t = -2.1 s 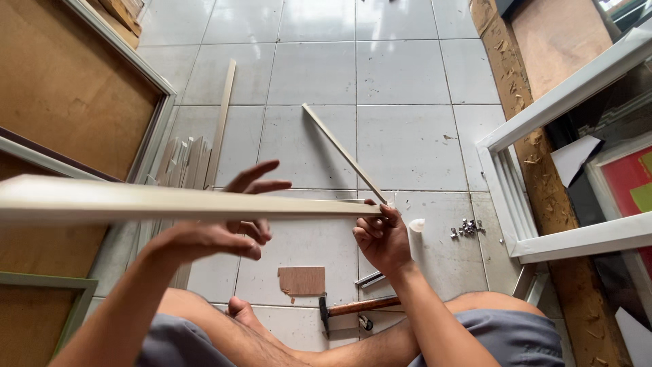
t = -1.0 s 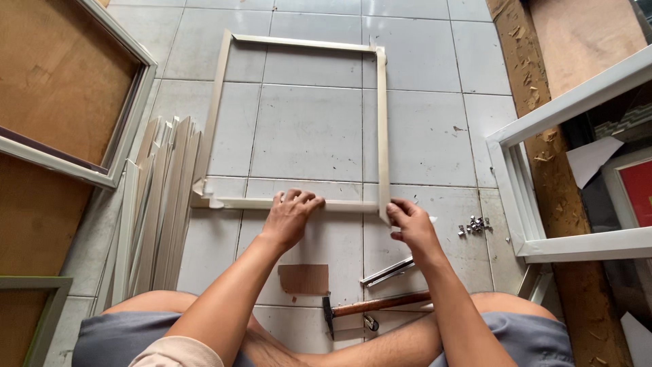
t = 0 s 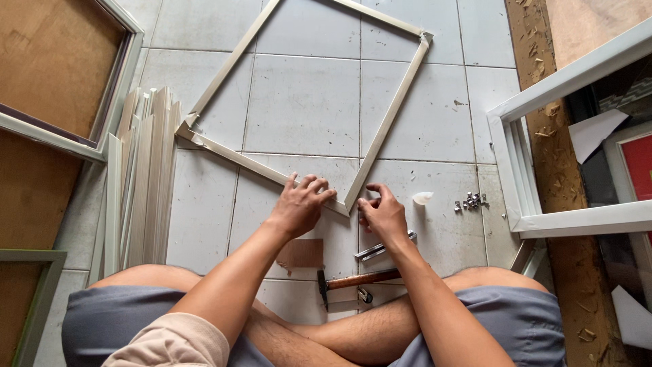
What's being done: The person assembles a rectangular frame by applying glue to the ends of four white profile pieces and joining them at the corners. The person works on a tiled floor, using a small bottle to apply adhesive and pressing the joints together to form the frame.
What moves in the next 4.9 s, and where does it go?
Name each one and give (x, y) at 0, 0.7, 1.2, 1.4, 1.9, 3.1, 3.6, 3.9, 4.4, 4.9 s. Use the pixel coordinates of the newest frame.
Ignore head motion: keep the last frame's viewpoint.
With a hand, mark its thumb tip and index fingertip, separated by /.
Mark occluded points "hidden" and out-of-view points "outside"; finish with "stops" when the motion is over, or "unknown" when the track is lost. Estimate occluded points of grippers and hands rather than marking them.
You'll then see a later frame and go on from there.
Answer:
left hand: (314, 208)/(331, 196) (347, 211)/(353, 202) (351, 220)/(359, 208) (350, 210)/(354, 207) (346, 211)/(343, 212) (331, 190)/(326, 191) (320, 196)/(321, 191) (318, 193)/(323, 185) (342, 185)/(348, 177) (341, 192)/(344, 180)
right hand: (360, 201)/(368, 188) (364, 186)/(349, 184) (364, 187)/(351, 188) (363, 187)/(351, 187) (362, 186)/(350, 187) (360, 189)/(351, 191) (353, 207)/(349, 203) (353, 211)/(342, 198) (357, 209)/(343, 188) (350, 198)/(359, 190)

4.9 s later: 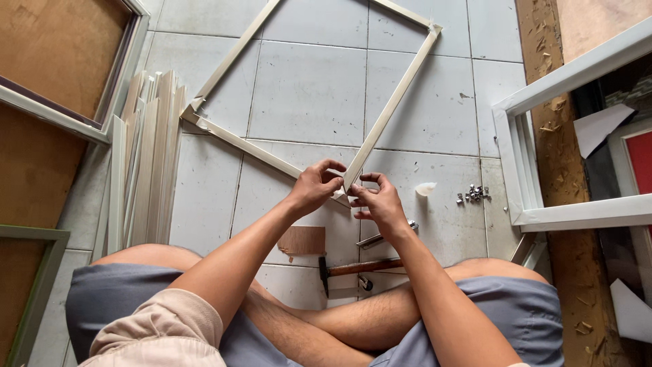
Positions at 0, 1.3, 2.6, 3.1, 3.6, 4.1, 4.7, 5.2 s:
white L-shaped frame half: (393, 104) (395, 102) (399, 104) (399, 107) (399, 111) (396, 116) stops
left hand: (343, 180)/(346, 169) (343, 197)/(345, 172) (341, 186)/(338, 165) (330, 186)/(325, 188) (326, 198)/(326, 178) (327, 195)/(328, 180) (328, 196)/(329, 180) (337, 204)/(340, 178)
right hand: (352, 186)/(361, 179) (351, 190)/(349, 170) (360, 179)/(372, 173) (362, 183)/(374, 174) (358, 188)/(370, 178) (355, 193)/(367, 189) (357, 189)/(363, 193) (359, 189)/(364, 194)

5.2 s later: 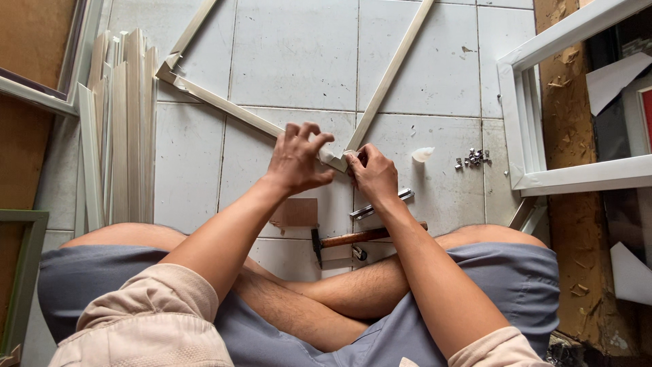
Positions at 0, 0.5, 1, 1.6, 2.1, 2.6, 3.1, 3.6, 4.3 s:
left hand: (328, 173)/(331, 144) (336, 170)/(335, 159) (335, 170)/(334, 159) (335, 170)/(335, 159) (337, 168)/(337, 156) (338, 170)/(344, 145) (338, 170)/(352, 157) stops
right hand: (351, 156)/(357, 161) (350, 155)/(354, 162) (347, 155)/(352, 160) (349, 154)/(353, 158) (347, 154)/(352, 158) (349, 155)/(354, 158) (348, 160)/(362, 162) (346, 164)/(360, 162) (408, 151)/(415, 146)

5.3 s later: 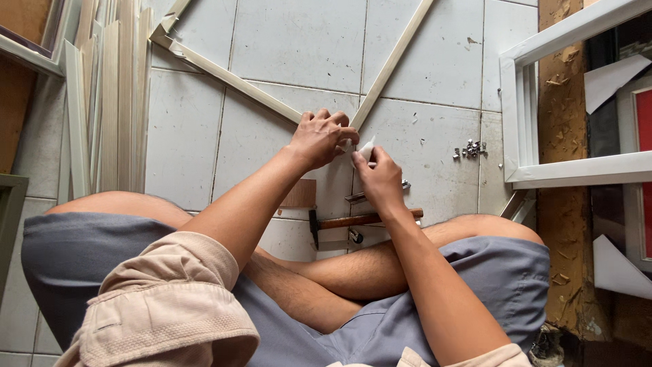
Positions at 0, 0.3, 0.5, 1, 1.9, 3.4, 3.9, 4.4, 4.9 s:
small white glue bottle: (366, 152) (355, 166) (351, 171) (349, 169) (350, 167) (399, 136) stops
left hand: (338, 151)/(350, 144) (338, 152)/(350, 144) (339, 152)/(350, 144) (338, 152)/(350, 144) (338, 150)/(350, 144) (333, 151)/(349, 144) (333, 151)/(350, 144) (331, 148)/(357, 121) (344, 153)/(342, 129)
right hand: (356, 152)/(361, 158) (348, 172)/(359, 171) (346, 174)/(355, 175) (344, 174)/(353, 176) (348, 171)/(352, 177) (338, 153)/(358, 143) (354, 164)/(363, 144) (370, 150)/(369, 143) (379, 148)/(378, 141)

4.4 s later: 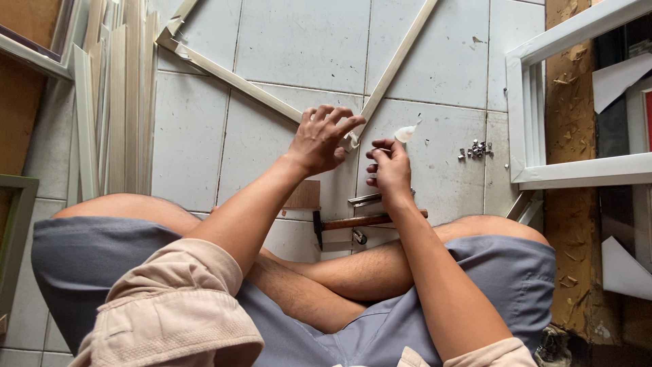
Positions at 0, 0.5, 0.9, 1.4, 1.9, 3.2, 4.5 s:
white L-shaped frame half: (397, 59) (397, 59) (397, 59) (397, 59) (354, 90) outside outside
white L-shaped frame half: (254, 91) (254, 91) (254, 91) (258, 87) (203, 16) outside outside
small white glue bottle: (403, 137) (403, 137) (405, 135) (411, 132) (441, 126) (396, 135) (394, 131)
left hand: (335, 149)/(361, 122) (347, 154)/(346, 130) (323, 109)/(318, 114) (305, 114)/(273, 109) (228, 75)/(204, 55) (365, 6)/outside (354, 160)/(358, 135)
right hand: (373, 151)/(373, 145) (382, 149)/(381, 142) (413, 131)/(392, 148) (404, 130)/(410, 130) (438, 121)/(444, 120) (391, 131)/(391, 135) (386, 136)/(395, 126)

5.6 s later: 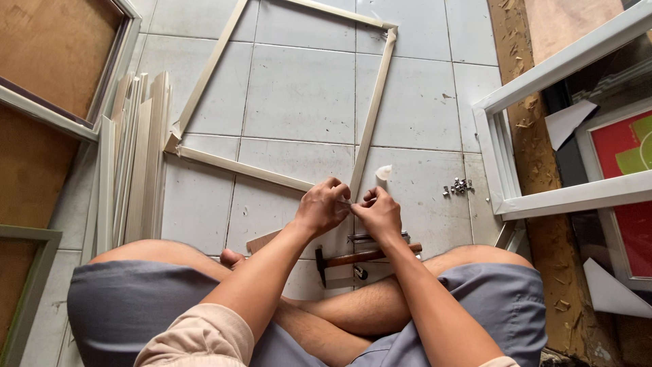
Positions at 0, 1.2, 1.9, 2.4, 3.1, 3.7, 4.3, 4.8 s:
white L-shaped frame half: (209, 67) (212, 70) (205, 82) (202, 88) stops
left hand: (345, 211)/(346, 198) (337, 191)/(334, 191) (337, 188)/(335, 180) (343, 206)/(358, 184) (343, 204)/(355, 197) (342, 203)/(354, 195) (351, 198)/(348, 195) (349, 186)/(351, 189)
right hand: (357, 206)/(365, 202) (355, 209)/(362, 203) (356, 207)/(356, 206) (362, 203)/(361, 193) (360, 199)/(360, 195) (353, 196)/(370, 195) (357, 194)/(366, 188) (357, 199)/(365, 191)

